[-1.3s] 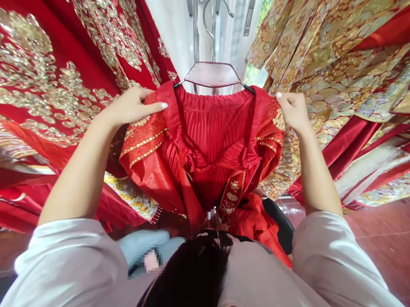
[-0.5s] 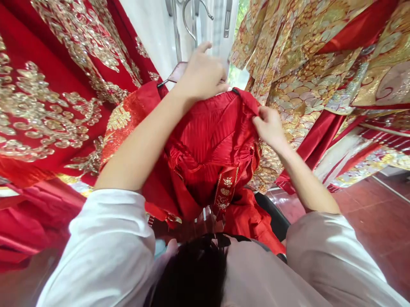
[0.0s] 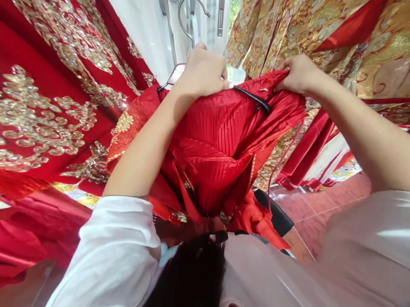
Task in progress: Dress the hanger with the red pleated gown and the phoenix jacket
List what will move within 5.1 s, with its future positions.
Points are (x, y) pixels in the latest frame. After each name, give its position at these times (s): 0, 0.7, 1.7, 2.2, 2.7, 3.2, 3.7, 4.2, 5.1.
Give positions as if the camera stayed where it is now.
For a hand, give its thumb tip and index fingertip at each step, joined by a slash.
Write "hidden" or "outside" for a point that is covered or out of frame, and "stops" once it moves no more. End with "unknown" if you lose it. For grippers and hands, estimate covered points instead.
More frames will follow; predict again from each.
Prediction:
red pleated gown: (208, 153) (207, 151) (197, 154) (194, 160) (197, 163) (197, 164) (199, 165) (203, 160) (199, 141)
left hand: (231, 85)/(226, 86) (229, 84)/(224, 77) (227, 83)/(221, 85) (227, 83)/(221, 82) (226, 65)/(230, 56) (155, 90)/(145, 108) (155, 93)/(140, 109) (173, 147)/(144, 133) (195, 152)/(196, 158)
right hand: (275, 89)/(278, 79) (272, 54)/(281, 31) (223, 122)/(215, 112) (241, 126)/(244, 135) (251, 102)/(254, 109) (240, 97)/(242, 102) (244, 90)/(240, 97) (258, 142)/(253, 145) (197, 168)/(207, 168)

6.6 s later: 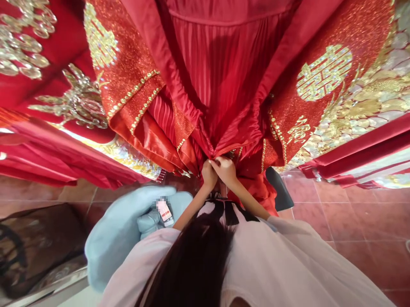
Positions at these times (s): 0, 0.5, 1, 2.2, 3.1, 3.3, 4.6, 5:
red pleated gown: (215, 115) (214, 113) (218, 109) (217, 99) (219, 118) stops
left hand: (213, 162)/(215, 165) (211, 165)/(213, 170) (209, 160)/(207, 156) unknown
right hand: (211, 161)/(213, 165) (209, 157)/(212, 167) (211, 150)/(210, 162) (210, 118)/(205, 133) (212, 153)/(217, 163) (205, 164)/(210, 176) (207, 156)/(201, 161) (208, 156)/(205, 163)

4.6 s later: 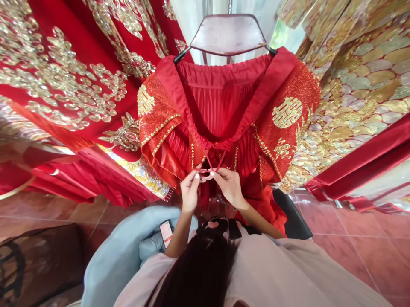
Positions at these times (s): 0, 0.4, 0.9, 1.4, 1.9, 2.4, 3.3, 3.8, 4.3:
left hand: (201, 174)/(206, 172) (213, 159)/(207, 162) (192, 165)/(181, 166) (198, 172)/(194, 165) (174, 142)/(170, 145) (174, 123)/(160, 112) (185, 92)/(172, 100) (184, 83)/(180, 85) (220, 104)/(213, 111)
right hand: (211, 172)/(206, 177) (212, 173)/(210, 179) (210, 174)/(207, 180) (212, 175)/(210, 181) (258, 150)/(255, 135) (263, 127)/(258, 124) (255, 100)/(259, 99) (235, 111)/(230, 113) (225, 104)/(213, 92)

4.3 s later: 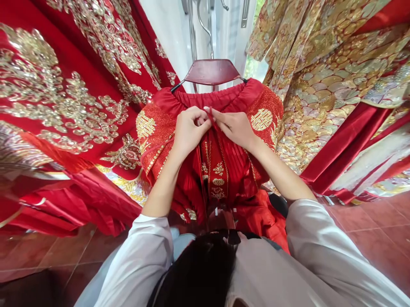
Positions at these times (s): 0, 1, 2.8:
left hand: (210, 120)/(205, 126) (197, 115)/(193, 125) (167, 68)/(151, 90)
right hand: (214, 120)/(203, 111) (225, 110)/(227, 114) (262, 74)/(276, 91)

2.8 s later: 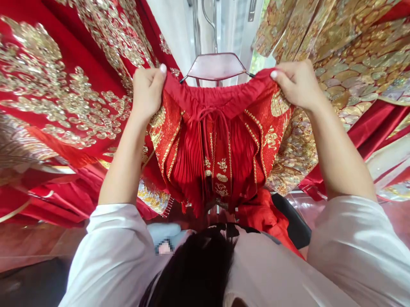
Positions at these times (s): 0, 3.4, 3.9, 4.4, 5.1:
red pleated gown: (218, 145) (216, 132) stops
red and gold phoenix jacket: (266, 220) (208, 194) (258, 180) (244, 189) (189, 210)
left hand: (169, 63)/(153, 86) (203, 160)/(211, 159) (212, 219)/(216, 199) (180, 201)/(185, 197) (180, 194)/(184, 192)
right hand: (269, 70)/(283, 88) (219, 172)/(231, 139) unknown

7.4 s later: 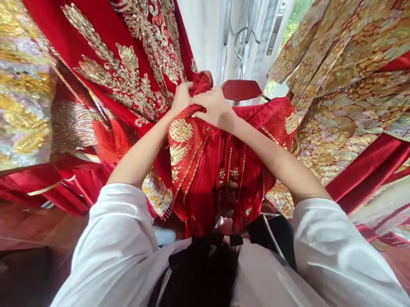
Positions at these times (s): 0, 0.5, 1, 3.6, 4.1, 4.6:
red pleated gown: (227, 162) (241, 159) stops
red and gold phoenix jacket: (200, 84) (195, 84) (193, 92) hidden (192, 158) (193, 160)
left hand: (198, 85)/(192, 94) (193, 96)/(188, 106) (198, 106)/(190, 103) unknown
right hand: (194, 114)/(190, 110) (198, 86)/(188, 56) (199, 90)/(200, 88) (249, 94)/(245, 96) (225, 101)/(229, 108) (237, 106)/(233, 113)

